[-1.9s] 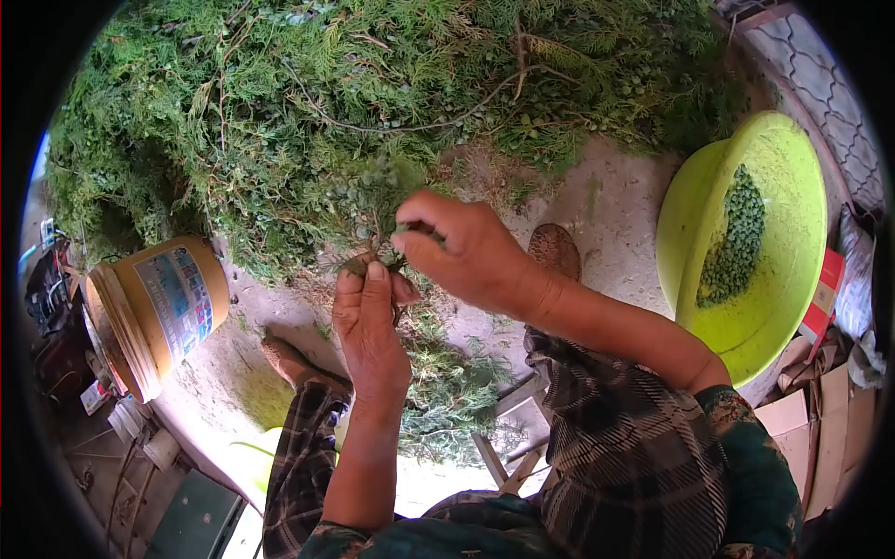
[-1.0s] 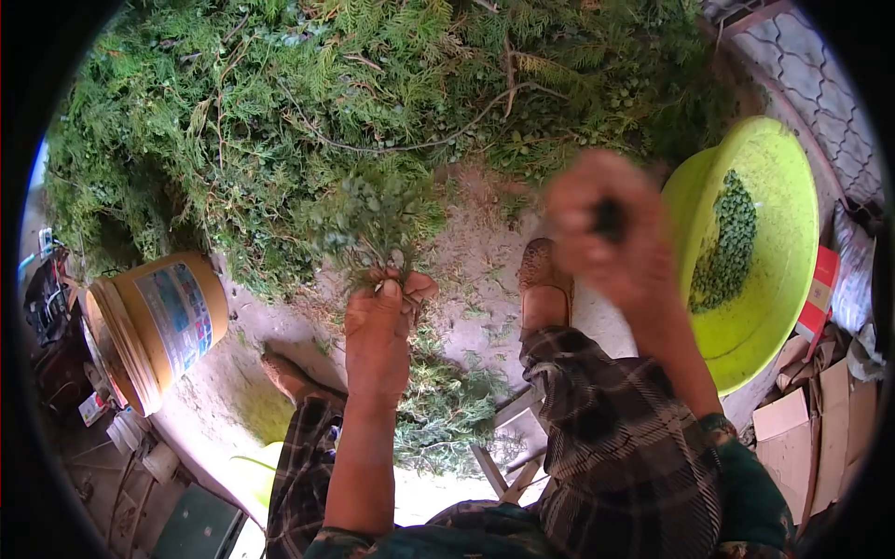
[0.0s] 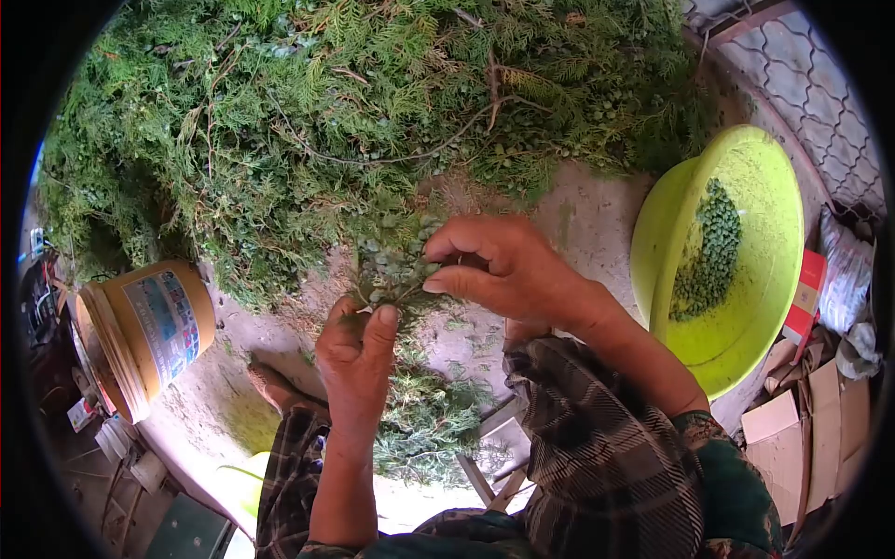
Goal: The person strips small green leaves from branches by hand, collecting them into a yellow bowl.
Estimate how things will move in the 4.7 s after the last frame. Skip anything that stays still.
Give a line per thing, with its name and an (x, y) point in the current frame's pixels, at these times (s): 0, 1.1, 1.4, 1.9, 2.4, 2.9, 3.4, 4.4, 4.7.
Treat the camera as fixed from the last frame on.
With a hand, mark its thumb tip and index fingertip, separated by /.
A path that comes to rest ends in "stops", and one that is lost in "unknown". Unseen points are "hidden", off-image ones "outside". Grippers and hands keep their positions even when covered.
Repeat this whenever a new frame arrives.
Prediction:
green cypress sprig: (394, 266) (396, 273) (395, 271) (409, 285) (425, 287) (427, 308) (447, 327) (459, 349) (452, 349)
handful of small green cones: hidden hidden (484, 247) (502, 245) (519, 244) (467, 271) (471, 268) (475, 289) (480, 288)
left hand: (386, 306)/(387, 316) (367, 313)/(373, 331) (395, 310)/(396, 312) (411, 318)/(415, 321) (406, 319)/(412, 323) (408, 332)/(410, 329) (404, 357)/(406, 345) (415, 366)/(408, 365) (407, 363)/(399, 364)
right hand: (438, 286)/(438, 261) (522, 194)/(510, 201) (439, 261)/(429, 245) (416, 291)/(426, 258) (499, 205)/(495, 232) (446, 286)/(441, 275) (458, 292)/(439, 284) (455, 318)/(438, 297) (471, 265)/(458, 243)

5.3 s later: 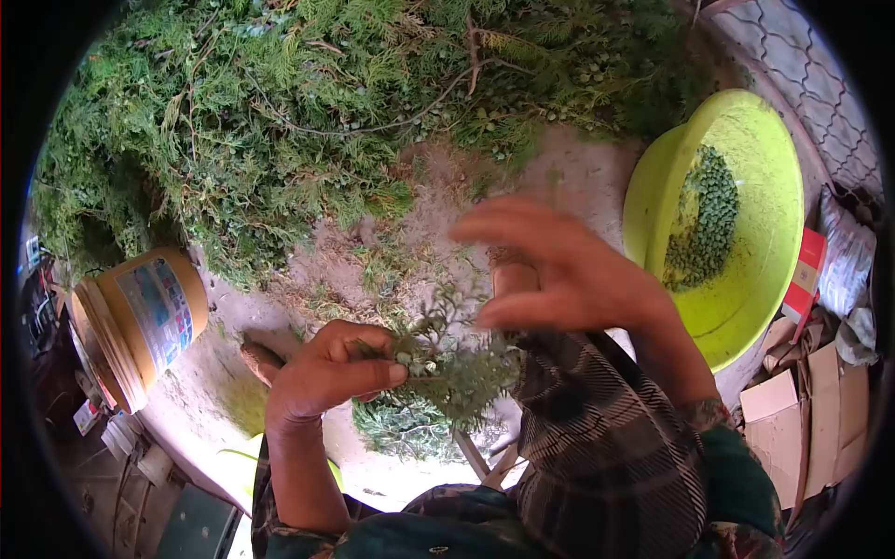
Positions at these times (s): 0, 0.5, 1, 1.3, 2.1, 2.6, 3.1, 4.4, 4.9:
green cypress sprig: (447, 361) (423, 367) (388, 275) (388, 275) (385, 258) (371, 211) (405, 220) stops
left hand: (401, 369)/(382, 381) (383, 373)/(369, 382) (385, 295)/(387, 305) (395, 298)/(404, 301) (393, 284)/(403, 289) (349, 261)/(360, 252) (385, 265)/(404, 276) (363, 246)/(375, 268) (368, 251)/(376, 266)
right hand: (483, 299)/(471, 242) (456, 304)/(454, 290) (414, 269)/(413, 265) (410, 288)/(408, 271) (399, 265)/(397, 254) (418, 245)/(427, 262) (402, 251)/(406, 276) (416, 258)/(425, 270) (411, 270)/(403, 247)

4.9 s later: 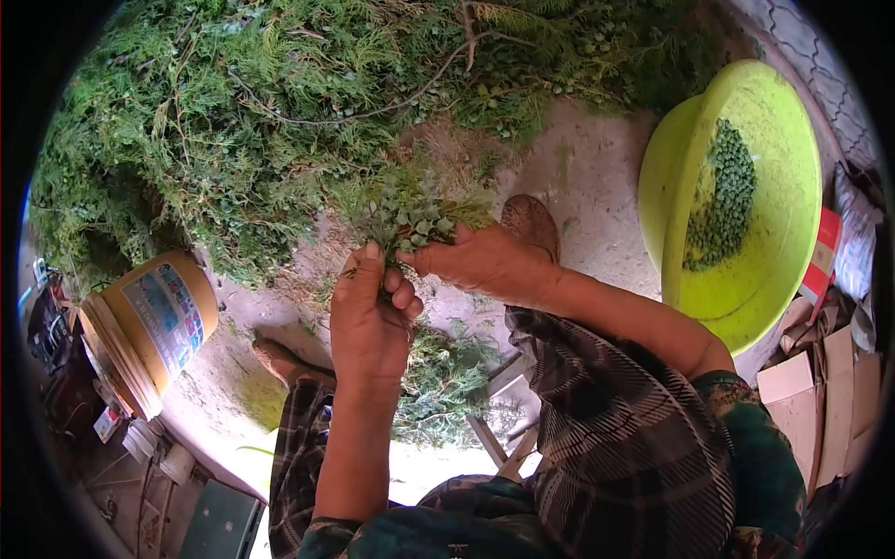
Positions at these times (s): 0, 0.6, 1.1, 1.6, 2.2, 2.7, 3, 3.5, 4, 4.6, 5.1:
green cypress sprig: (400, 217) (396, 218) (391, 213) (394, 215) (299, 277) (340, 268) (343, 261) (357, 262) (384, 262) (378, 265) (314, 296)
handful of small green cones: hidden hidden hidden hidden (442, 254) (430, 233) (397, 269) (416, 263) (460, 233) hidden hidden
left hand: (365, 245)/(375, 260) (371, 255)/(380, 272) (369, 247)/(379, 256) (357, 255)/(372, 258) (299, 305)/(303, 291) (328, 292)/(334, 295) (344, 286)/(349, 290) (362, 285)/(361, 284) (369, 291)/(365, 273) (378, 290)/(373, 279) (316, 308)/(316, 312)
right hand: (413, 263)/(403, 238) (406, 245)/(407, 243) (406, 251)/(402, 253) (453, 217)/(452, 233) (429, 267)/(430, 262) (390, 259)/(398, 253) (391, 280)/(382, 257) (393, 282)/(392, 271) (444, 187)/(447, 222) (612, 167)/(609, 139) (431, 287)/(432, 282)

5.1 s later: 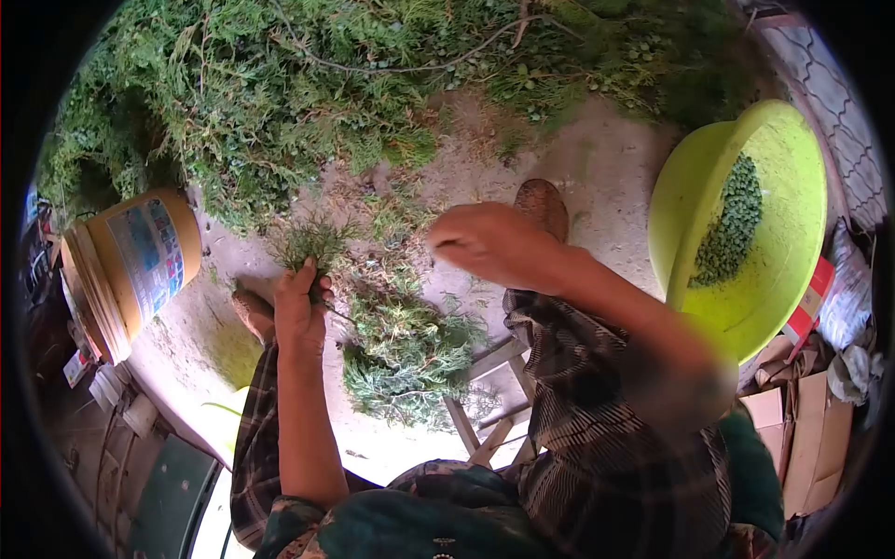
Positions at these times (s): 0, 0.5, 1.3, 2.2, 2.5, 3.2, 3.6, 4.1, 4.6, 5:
green cypress sprig: (310, 247) (307, 270) (358, 230) (383, 216) (415, 248) (398, 282) (418, 256) (414, 255) (371, 269) (361, 240)
left hand: (311, 260)/(309, 265) (299, 294)/(300, 293) (353, 258)/(346, 236) (375, 240)/(370, 227) (404, 265)/(402, 248) (392, 265)/(394, 264) (406, 251)/(400, 271) (417, 259)/(409, 277) (362, 295)/(360, 299) (355, 252)/(366, 259)
right hand: (445, 251)/(447, 247) (374, 278)/(380, 270) (423, 150)/(412, 165) (491, 200)/(488, 191) (455, 185)/(439, 184) (420, 306)/(402, 265) (410, 223)/(414, 223) (406, 238)/(404, 232) (494, 161)/(493, 162) (445, 183)/(442, 202)

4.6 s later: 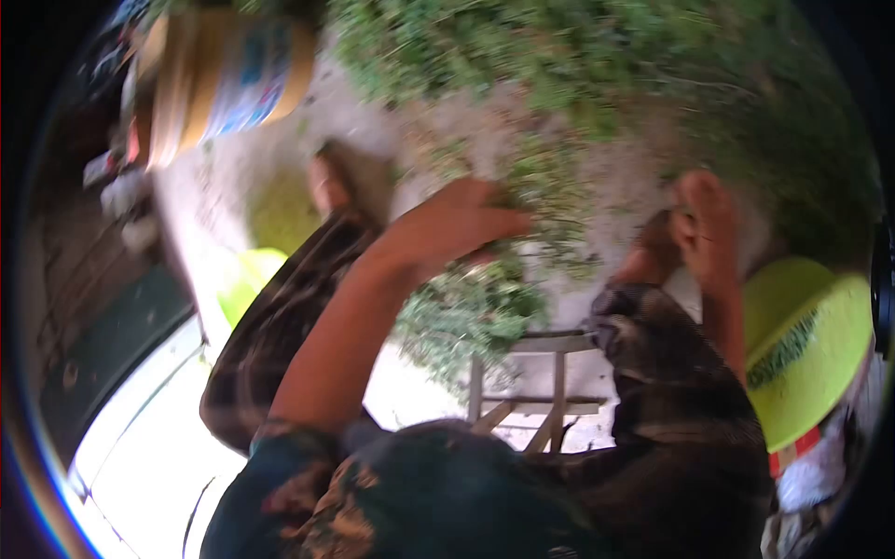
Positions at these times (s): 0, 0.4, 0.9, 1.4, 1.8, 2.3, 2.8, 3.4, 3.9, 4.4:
green cypress sprig: (545, 207) (552, 180) (565, 186) (547, 173) (544, 166) (555, 174) (558, 172) (563, 199) (571, 200) (574, 184)
handful of small green cones: hidden (653, 218) (651, 206) (799, 244) (797, 251) hidden hidden hidden hidden hidden
handful of small green cones: hidden hidden hidden hidden hidden hidden hidden (639, 220) (655, 229) (666, 216)
left hand: (527, 227)/(510, 228) (566, 185)/(559, 196) (601, 201)/(585, 202) (572, 183)/(554, 186) (564, 179)/(550, 182) (584, 189)/(574, 188) (611, 205)/(603, 209) (605, 227)/(606, 231) (615, 229)/(601, 239) (612, 213)/(592, 218)
right hand: (690, 188)/(684, 186) (667, 182)/(651, 194) (622, 206)/(617, 197) (816, 244)/(807, 218) (821, 254)/(807, 222) (776, 336)/(792, 322) (623, 261)/(629, 202) (623, 244)/(620, 200) (637, 233)/(633, 212) (654, 225)/(637, 202)

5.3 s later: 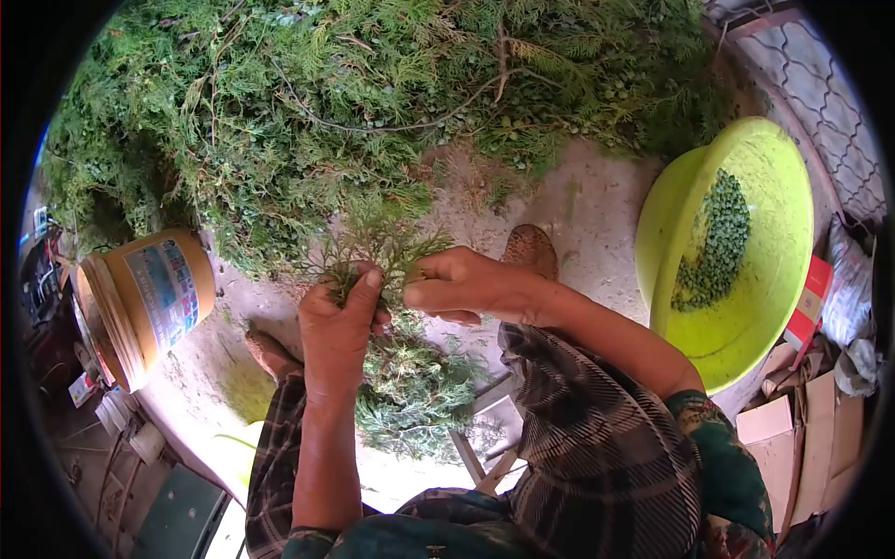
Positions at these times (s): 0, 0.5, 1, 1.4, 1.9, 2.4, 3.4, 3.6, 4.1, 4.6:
green cypress sprig: (375, 254) (328, 258) (369, 273) (377, 280) (387, 295) (393, 360) stops
handful of small green cones: (453, 281) (459, 285) (454, 303) (451, 318) (453, 285) (454, 257) (448, 274) (448, 262) (722, 231) hidden
left hand: (374, 273)/(376, 271) (317, 275)/(323, 270) (369, 295)/(367, 285) (375, 300)/(375, 294) (405, 308)/(416, 305) (404, 356)/(407, 342) (413, 264)/(409, 267) (425, 262)/(429, 263) (323, 189)/(318, 184) (322, 193)/(319, 178)
right hand: (412, 297)/(427, 312) (445, 261)/(439, 287) (406, 299)/(421, 311) (418, 308)/(427, 323) (408, 303)/(411, 295) (448, 248)/(439, 245) (437, 248)/(424, 268) (441, 231)/(426, 251) (735, 176)/(717, 179) (505, 235)/(495, 210)

